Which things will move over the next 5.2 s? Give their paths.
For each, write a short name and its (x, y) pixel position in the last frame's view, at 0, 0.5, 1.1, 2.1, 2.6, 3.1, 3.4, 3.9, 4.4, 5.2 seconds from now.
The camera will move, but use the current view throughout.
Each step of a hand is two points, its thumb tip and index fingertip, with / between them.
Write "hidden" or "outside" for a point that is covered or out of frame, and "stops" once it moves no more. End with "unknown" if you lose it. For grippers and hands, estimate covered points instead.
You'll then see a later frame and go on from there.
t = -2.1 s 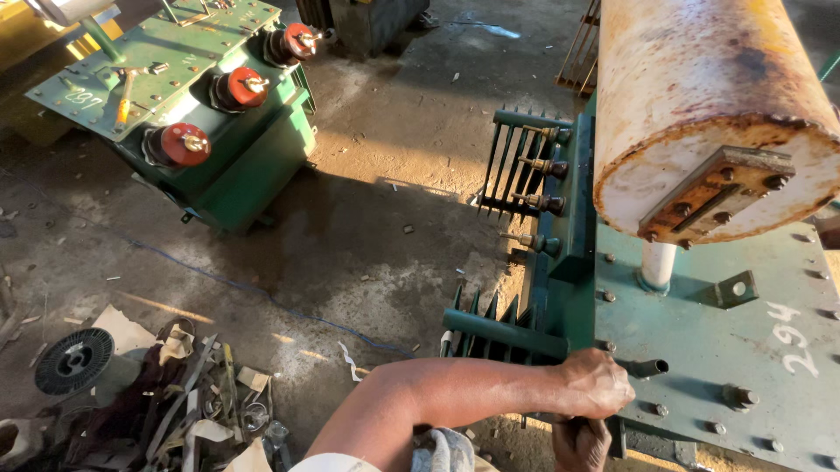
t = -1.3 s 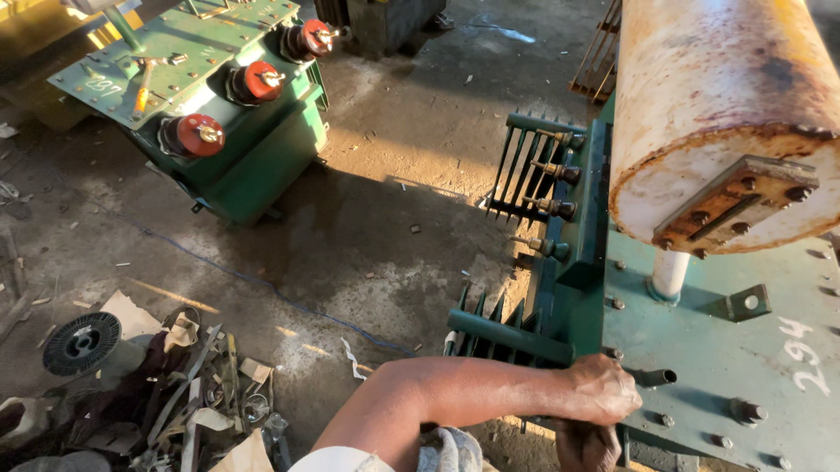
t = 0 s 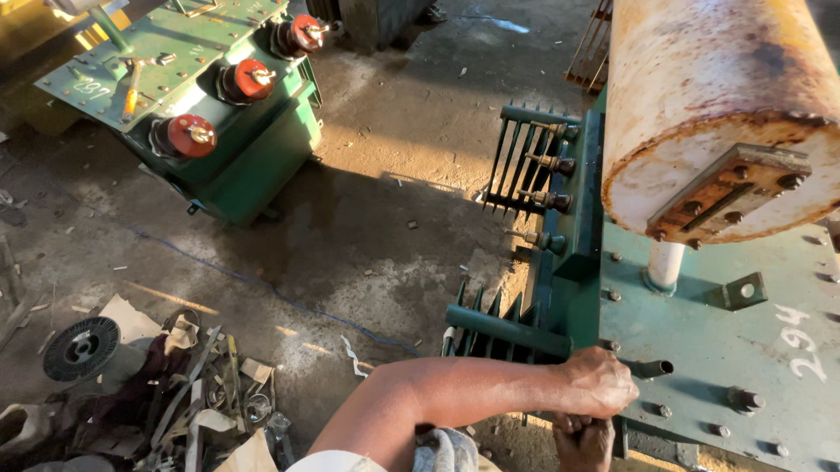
handful of small metal nuts and washers: hidden hidden hidden hidden hidden hidden hidden (540, 443) outside hidden
left hand: (610, 397)/(600, 397) (612, 399)/(608, 395) (611, 398)/(606, 395) (611, 398)/(605, 394) (607, 410)/(604, 404) (618, 411)/(606, 401) (605, 416)/(602, 408) (557, 419)/(558, 428) (563, 452)/outside (711, 429)/(706, 416)
right hand: (606, 404)/(595, 408) (601, 391)/(592, 373) (604, 391)/(596, 373) (607, 396)/(592, 376) (600, 400)/(582, 382) (606, 402)/(592, 389) (593, 401)/(584, 386) (579, 464)/(573, 453) outside (645, 407)/(641, 400)

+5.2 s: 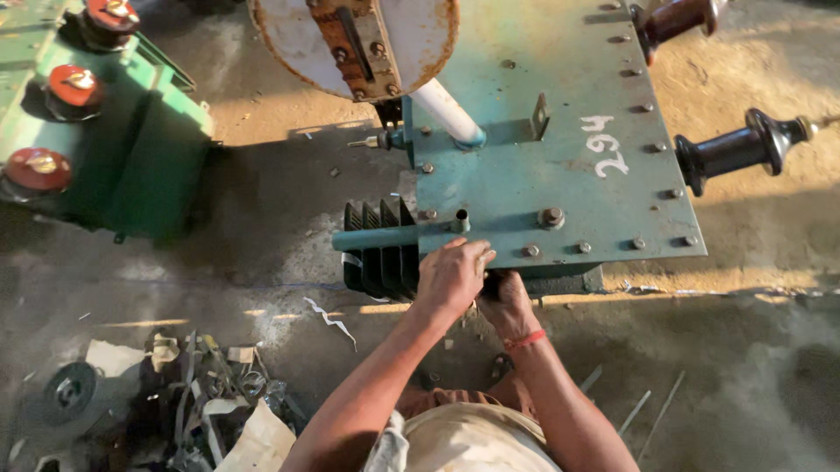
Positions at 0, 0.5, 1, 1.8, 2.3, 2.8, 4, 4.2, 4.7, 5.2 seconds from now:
left hand: (490, 255)/(488, 247) (488, 273)/(477, 256) (484, 253)/(475, 254) (493, 260)/(484, 256) stops
right hand: (496, 260)/(492, 256) (493, 257)/(487, 253) (494, 256)/(488, 253) (495, 260)/(493, 262) (498, 264)/(494, 260) (484, 288)/(488, 286) (493, 269)/(489, 264) (493, 259)/(488, 262) (499, 256)/(494, 251) (479, 285)/(476, 271)

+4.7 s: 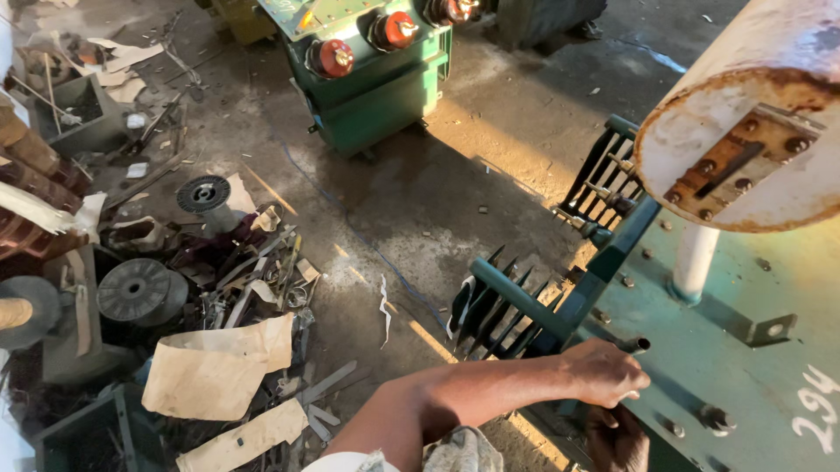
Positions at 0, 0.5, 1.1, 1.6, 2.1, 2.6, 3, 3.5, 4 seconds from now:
left hand: (634, 398)/(627, 388) (635, 393)/(626, 383) (635, 390)/(628, 380) (636, 392)/(627, 382) (633, 389)/(624, 380) (633, 390)/(626, 380) (632, 395)/(634, 386) (644, 388)/(631, 381) (650, 391)/(637, 384)
right hand: (624, 392)/(623, 384) (589, 402)/(596, 388) (627, 391)/(618, 384) (628, 391)/(619, 389) (629, 389)/(624, 387) (625, 396)/(624, 391) (630, 394)/(623, 409) (616, 394)/(609, 392) (626, 391)/(614, 397)

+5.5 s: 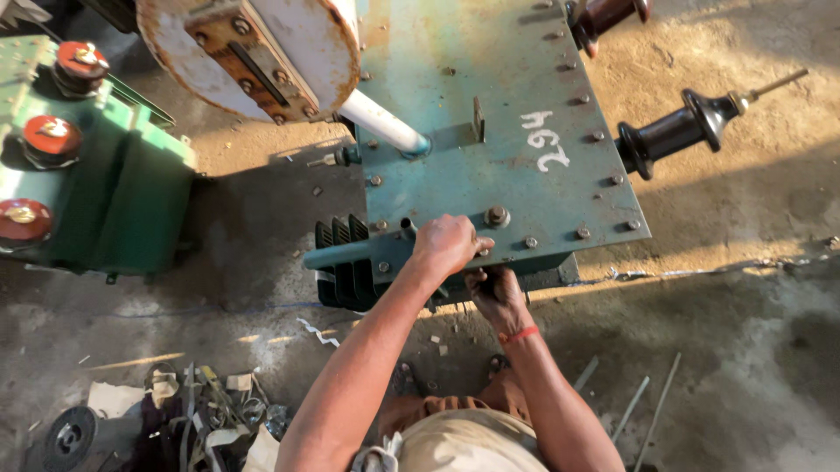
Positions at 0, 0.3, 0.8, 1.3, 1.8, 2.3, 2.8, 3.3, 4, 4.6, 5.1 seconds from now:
right hand: (487, 257)/(486, 252) (490, 262)/(489, 256) (492, 255)/(488, 254) (495, 249)/(489, 248) (492, 257)/(485, 251) (489, 259)/(478, 253) (485, 255)/(474, 251) (470, 274)/(466, 260) (485, 254)/(475, 247) stops

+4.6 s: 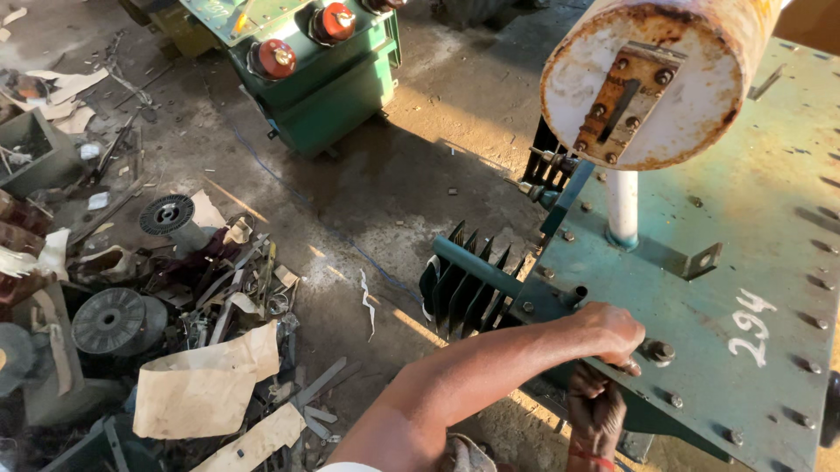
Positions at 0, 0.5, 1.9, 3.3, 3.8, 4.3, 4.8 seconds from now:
left hand: (635, 380)/(612, 350) (636, 382)/(616, 351) (634, 385)/(602, 353) (602, 445)/(609, 454) (709, 430)/(691, 414) (699, 428)/(691, 413) (708, 429)/(695, 416)
right hand: (618, 380)/(612, 363) (617, 376)/(615, 363) (627, 372)/(614, 369) (620, 467)/(622, 465) (659, 420)/(661, 415) (639, 418)/(642, 414) (664, 420)/(661, 414)

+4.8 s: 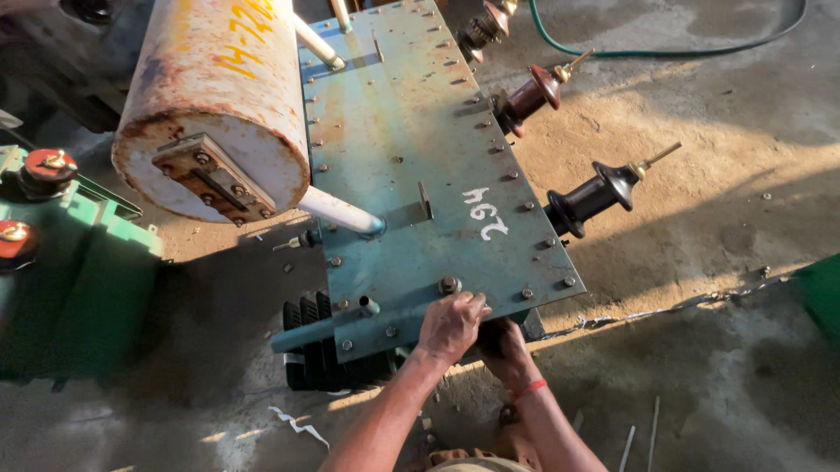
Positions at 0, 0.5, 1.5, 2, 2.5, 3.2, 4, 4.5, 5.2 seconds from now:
right hand: (491, 318)/(486, 316) (487, 314)/(483, 315) (487, 317)/(481, 313) (465, 311)/(461, 306) (465, 317)/(464, 309) (479, 318)/(476, 317) (499, 316)/(493, 311) (498, 318)/(491, 315) (496, 322)/(486, 323)

